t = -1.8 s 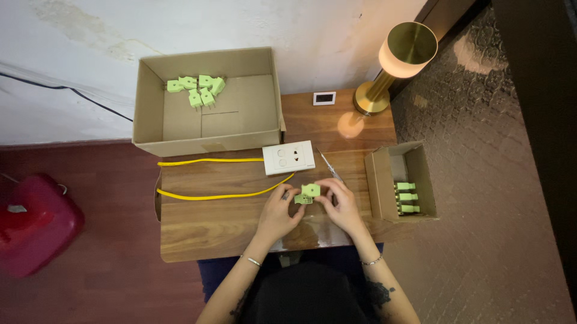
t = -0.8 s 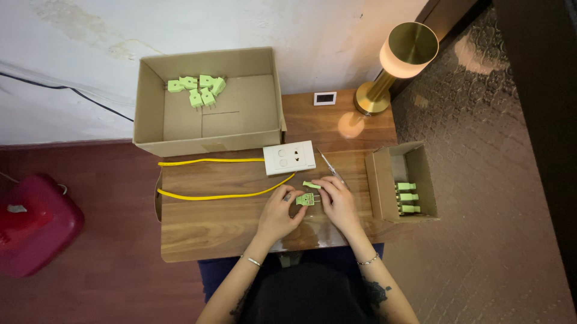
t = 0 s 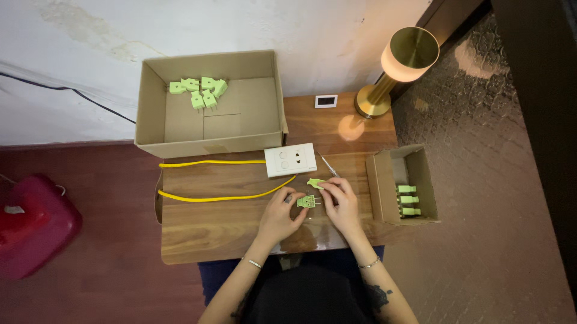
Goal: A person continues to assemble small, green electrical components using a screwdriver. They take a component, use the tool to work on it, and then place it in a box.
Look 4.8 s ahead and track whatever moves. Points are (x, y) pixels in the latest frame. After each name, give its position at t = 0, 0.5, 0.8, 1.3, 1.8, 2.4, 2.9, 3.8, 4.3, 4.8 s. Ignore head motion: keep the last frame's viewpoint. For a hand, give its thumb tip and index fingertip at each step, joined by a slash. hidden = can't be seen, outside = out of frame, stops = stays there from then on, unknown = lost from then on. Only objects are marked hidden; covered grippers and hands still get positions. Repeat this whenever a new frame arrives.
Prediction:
right hand: (322, 189)/(319, 185) (324, 191)/(321, 187) (324, 191)/(322, 188) (323, 198)/(321, 195) (323, 198)/(320, 197) (321, 198)/(319, 198) (327, 196)/(325, 195) (325, 195)/(325, 194) (320, 207)/(320, 203) (324, 200)/(323, 197)

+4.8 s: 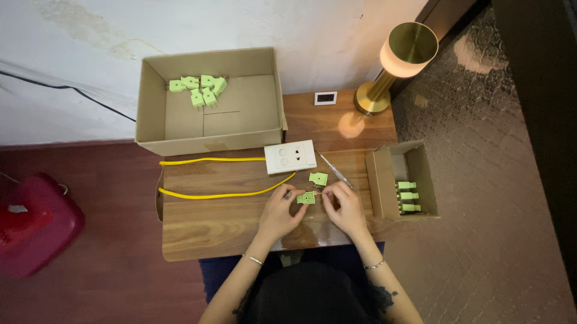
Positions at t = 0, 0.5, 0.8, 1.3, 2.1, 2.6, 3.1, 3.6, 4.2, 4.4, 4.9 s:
left hand: (306, 207)/(303, 194) (306, 207)/(304, 194) (305, 207)/(303, 195) (306, 207)/(304, 195) (291, 189)/(292, 180) (293, 199)/(293, 199) stops
right hand: (324, 196)/(323, 194) (323, 196)/(324, 194) (322, 196)/(324, 193) (315, 205)/(316, 194) stops

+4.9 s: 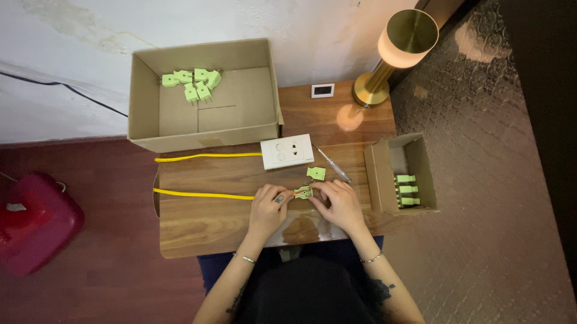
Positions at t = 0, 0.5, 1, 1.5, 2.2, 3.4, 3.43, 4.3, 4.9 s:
right hand: (312, 200)/(311, 188) (321, 190)/(321, 185) (320, 189)/(320, 187) (318, 192)/(319, 188) (317, 194)/(316, 194) (315, 199)/(313, 196) (315, 199)/(313, 196) (317, 194)/(315, 190) (320, 189)/(317, 186)

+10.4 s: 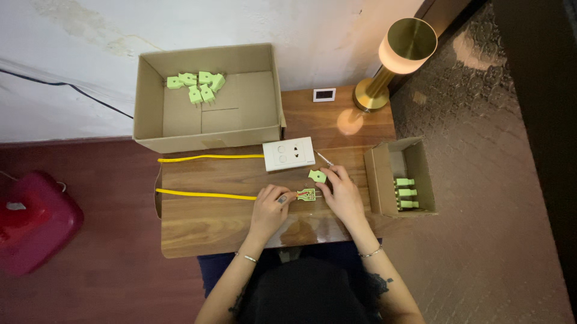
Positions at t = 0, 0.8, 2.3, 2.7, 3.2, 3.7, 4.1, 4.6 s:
green plug cover: (317, 176) (309, 193) (306, 194) (306, 195) (307, 194) (306, 196) (308, 197) (311, 191)
left hand: (294, 197)/(296, 197) (293, 195)/(296, 196) (293, 196)/(296, 196) (293, 196)/(296, 197) (293, 197)/(295, 197) (296, 198)/(296, 196) (305, 202)/(304, 194) (307, 199)/(307, 197)
right hand: (317, 184)/(322, 171) (311, 202)/(310, 187) (308, 202)/(308, 189) (308, 201)/(307, 189) (308, 202)/(307, 188) (308, 203)/(308, 190) (309, 205)/(310, 195) (314, 198)/(314, 194)

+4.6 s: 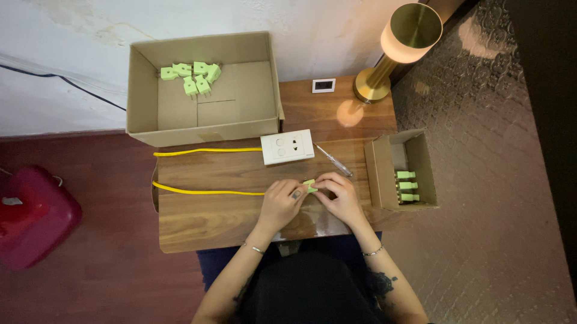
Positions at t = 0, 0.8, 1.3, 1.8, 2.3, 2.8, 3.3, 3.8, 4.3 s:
left hand: (305, 193)/(305, 190) (303, 193)/(303, 191) (296, 184)/(303, 181) (292, 183)/(294, 179) (294, 183)/(293, 179) (306, 193)/(304, 189) (306, 195)/(303, 189) stops

